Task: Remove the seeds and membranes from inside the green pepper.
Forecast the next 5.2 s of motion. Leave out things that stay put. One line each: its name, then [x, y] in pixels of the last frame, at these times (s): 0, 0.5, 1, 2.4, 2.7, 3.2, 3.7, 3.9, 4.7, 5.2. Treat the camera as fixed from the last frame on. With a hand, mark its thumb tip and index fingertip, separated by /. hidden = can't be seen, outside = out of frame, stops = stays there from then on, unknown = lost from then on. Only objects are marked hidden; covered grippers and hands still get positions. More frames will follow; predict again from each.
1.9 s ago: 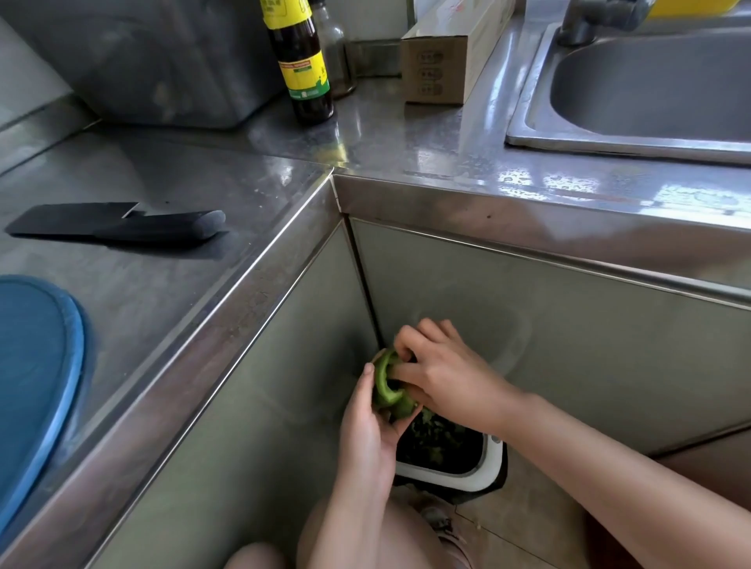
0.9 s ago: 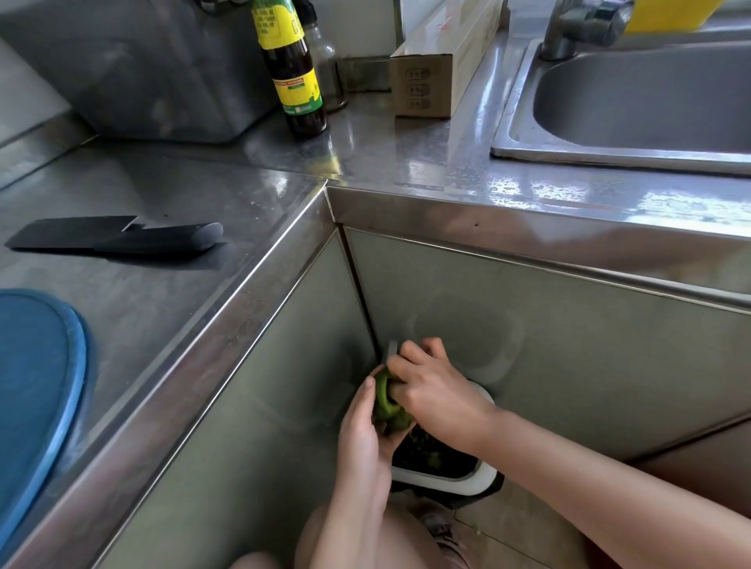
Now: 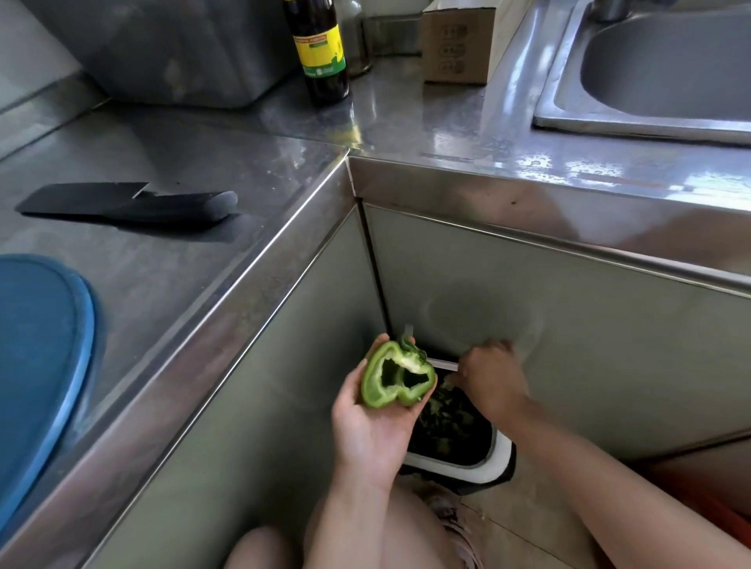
green pepper half: [398, 375] [401, 364] [372, 377] hidden outside hidden outside outside [371, 331] [354, 310]
left hand: [379, 361]/[399, 338] [388, 365]/[404, 339] [332, 368]/[404, 329] unknown
right hand: [453, 375]/[466, 378] [447, 363]/[460, 378] [440, 343]/[476, 359] unknown

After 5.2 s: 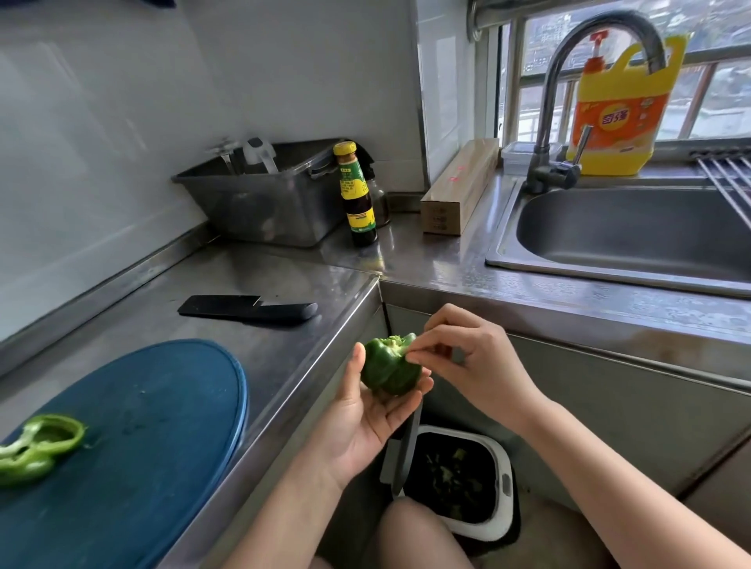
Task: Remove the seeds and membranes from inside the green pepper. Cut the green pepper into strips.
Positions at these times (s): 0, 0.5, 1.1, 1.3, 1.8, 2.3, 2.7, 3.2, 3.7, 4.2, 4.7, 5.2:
green pepper half: [391, 364] [390, 359] [384, 374] [384, 371] [388, 370] [393, 372] [348, 353] [155, 386] [108, 458] [133, 434] [126, 436] [117, 436]
black kitchen knife: [249, 310] [249, 310] [249, 310] [249, 310] [249, 310] [249, 310] [249, 310] [249, 310] [245, 305] [162, 393] [156, 421] [148, 418]
left hand: [365, 346]/[416, 357] [403, 392]/[390, 324] [390, 362]/[410, 344] [395, 357]/[416, 351] [402, 380]/[415, 339] [422, 420]/[392, 337] [397, 387]/[338, 322] [200, 413]/[147, 351] [149, 470]/[92, 444] [168, 446]/[110, 415] [172, 444]/[109, 421] [166, 444]/[114, 426]
right hand: [409, 356]/[408, 350] [418, 359]/[409, 339] [395, 359]/[387, 352] [404, 360]/[396, 358] [397, 341]/[385, 349] [450, 369]/[453, 387] [365, 351]/[368, 359] [211, 321]/[213, 324] [251, 310]/[248, 293] [168, 442]/[185, 434] [236, 499]/[197, 463] [203, 471]/[194, 463]

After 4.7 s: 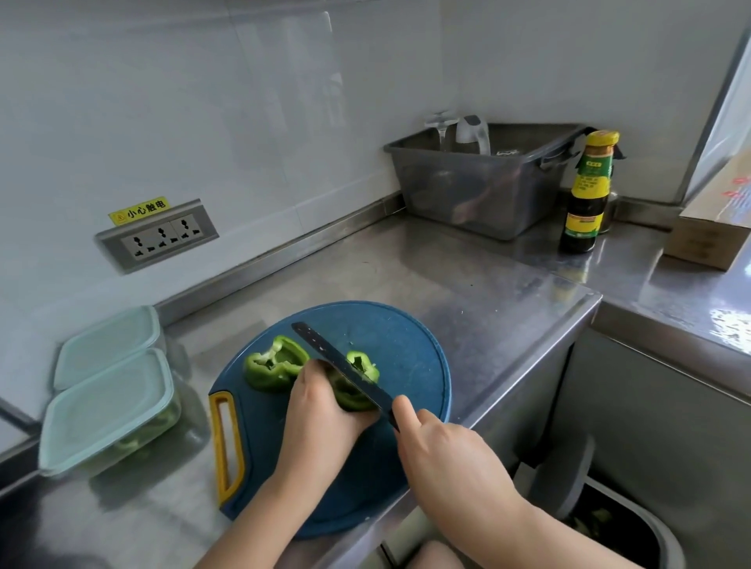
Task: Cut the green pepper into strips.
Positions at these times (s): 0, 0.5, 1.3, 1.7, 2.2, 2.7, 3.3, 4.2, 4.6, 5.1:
green pepper half: [354, 384] [352, 383] [352, 383] [349, 388] [352, 390] [351, 388] [350, 390] [335, 391] stops
black kitchen knife: [347, 370] [344, 366] [353, 347] [378, 328] [350, 371] [341, 372] [348, 359] [369, 335] [345, 377] [342, 377]
left hand: [386, 406]/[345, 366] [390, 406]/[349, 372] [380, 404]/[351, 365] [381, 414]/[344, 370] [379, 412]/[342, 374] [381, 412]/[343, 373] [378, 415]/[343, 382] [370, 407]/[330, 372] stops
right hand: [436, 482]/[416, 436] [432, 450]/[404, 432] [401, 393]/[379, 366] [393, 357]/[422, 373] [380, 432]/[412, 438] [387, 428]/[409, 436] [378, 403]/[398, 408] [388, 343]/[406, 370] [374, 417]/[401, 425] [379, 422]/[405, 432]

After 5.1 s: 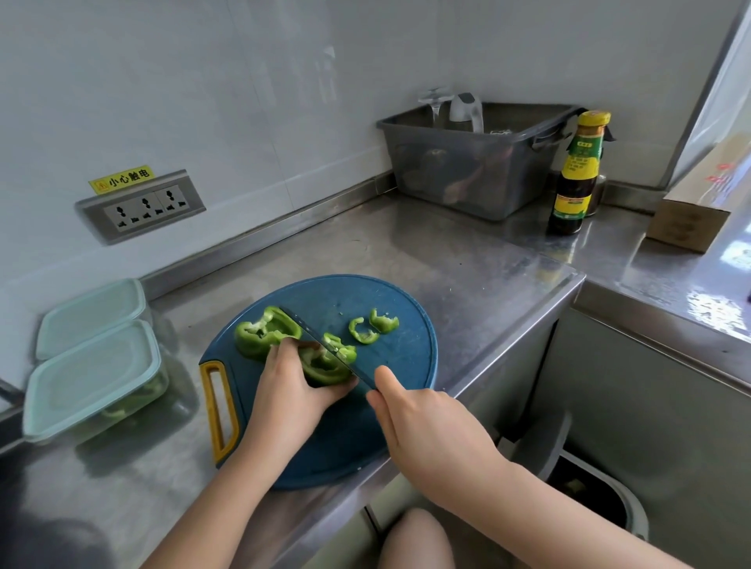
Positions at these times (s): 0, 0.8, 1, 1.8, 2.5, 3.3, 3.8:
black kitchen knife: [331, 351] [341, 347] [333, 333] [331, 361] [321, 341] [336, 352] [327, 339]
left hand: [359, 381]/[318, 345] [355, 383]/[327, 349] [355, 393]/[330, 353] [349, 389]/[316, 356] [352, 386]/[318, 354] [354, 382]/[324, 348] [352, 387]/[324, 359]
right hand: [367, 388]/[392, 398] [368, 370]/[389, 379] [360, 353]/[375, 364] [358, 398]/[390, 411] [350, 380]/[379, 396] [372, 398]/[392, 409] [364, 383]/[367, 383]

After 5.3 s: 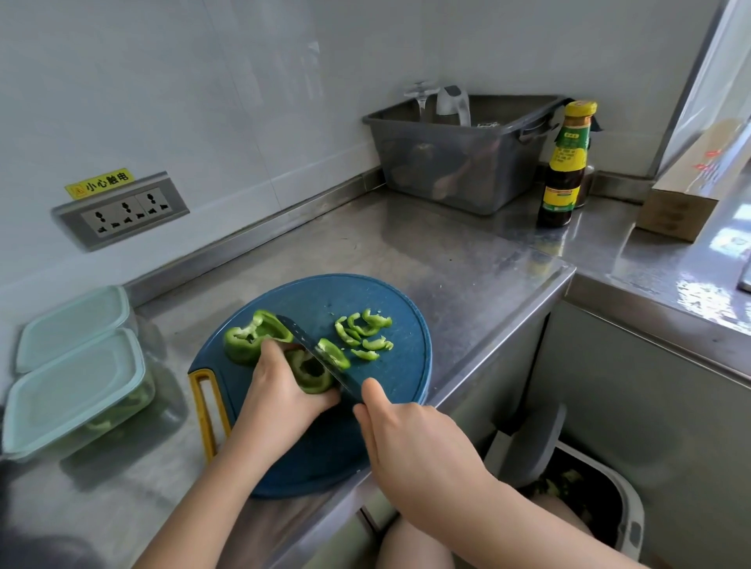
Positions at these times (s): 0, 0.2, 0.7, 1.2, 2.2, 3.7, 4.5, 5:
black kitchen knife: [318, 355] [317, 353] [321, 346] [307, 323] [313, 355] [322, 335] [307, 325] [315, 323]
left hand: [345, 390]/[297, 351] [345, 386]/[301, 351] [349, 383]/[308, 348] [351, 396]/[313, 355] [351, 393]/[321, 364] [347, 384]/[312, 351] [349, 390]/[320, 351] [337, 377]/[308, 347]
right hand: [353, 403]/[377, 412] [359, 409]/[382, 414] [344, 375]/[362, 383] [349, 358]/[345, 349] [348, 407]/[379, 421] [351, 375]/[374, 392] [347, 348]/[344, 355] [349, 367]/[377, 392]

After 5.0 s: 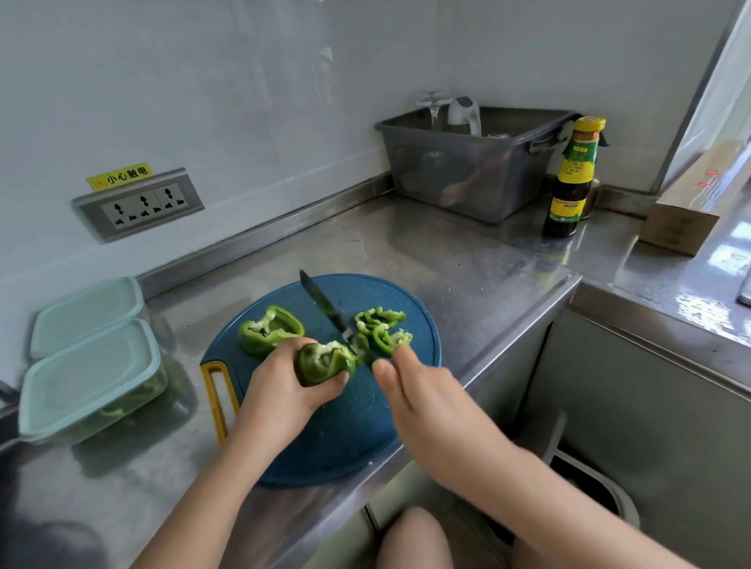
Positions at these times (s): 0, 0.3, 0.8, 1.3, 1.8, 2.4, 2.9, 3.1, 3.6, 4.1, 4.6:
black kitchen knife: [336, 317] [327, 345] [323, 339] [334, 347] [325, 330] [334, 319] [323, 350] [327, 349] [312, 335] [325, 340] [319, 341]
left hand: [350, 372]/[323, 342] [346, 380]/[317, 349] [355, 384]/[320, 346] [353, 385]/[317, 349] [355, 385]/[323, 348] [351, 385]/[319, 339] [351, 396]/[313, 348] [353, 397]/[316, 345] [352, 385]/[317, 345] [350, 373]/[329, 350] [344, 378]/[324, 358]
right hand: [368, 360]/[394, 385] [356, 395]/[383, 412] [346, 394]/[369, 403] [359, 392]/[383, 405] [360, 353]/[364, 371] [368, 352]/[394, 385] [355, 401]/[382, 415] [355, 404]/[378, 418] [343, 376]/[365, 390] [358, 393]/[384, 409] [348, 389]/[373, 401]

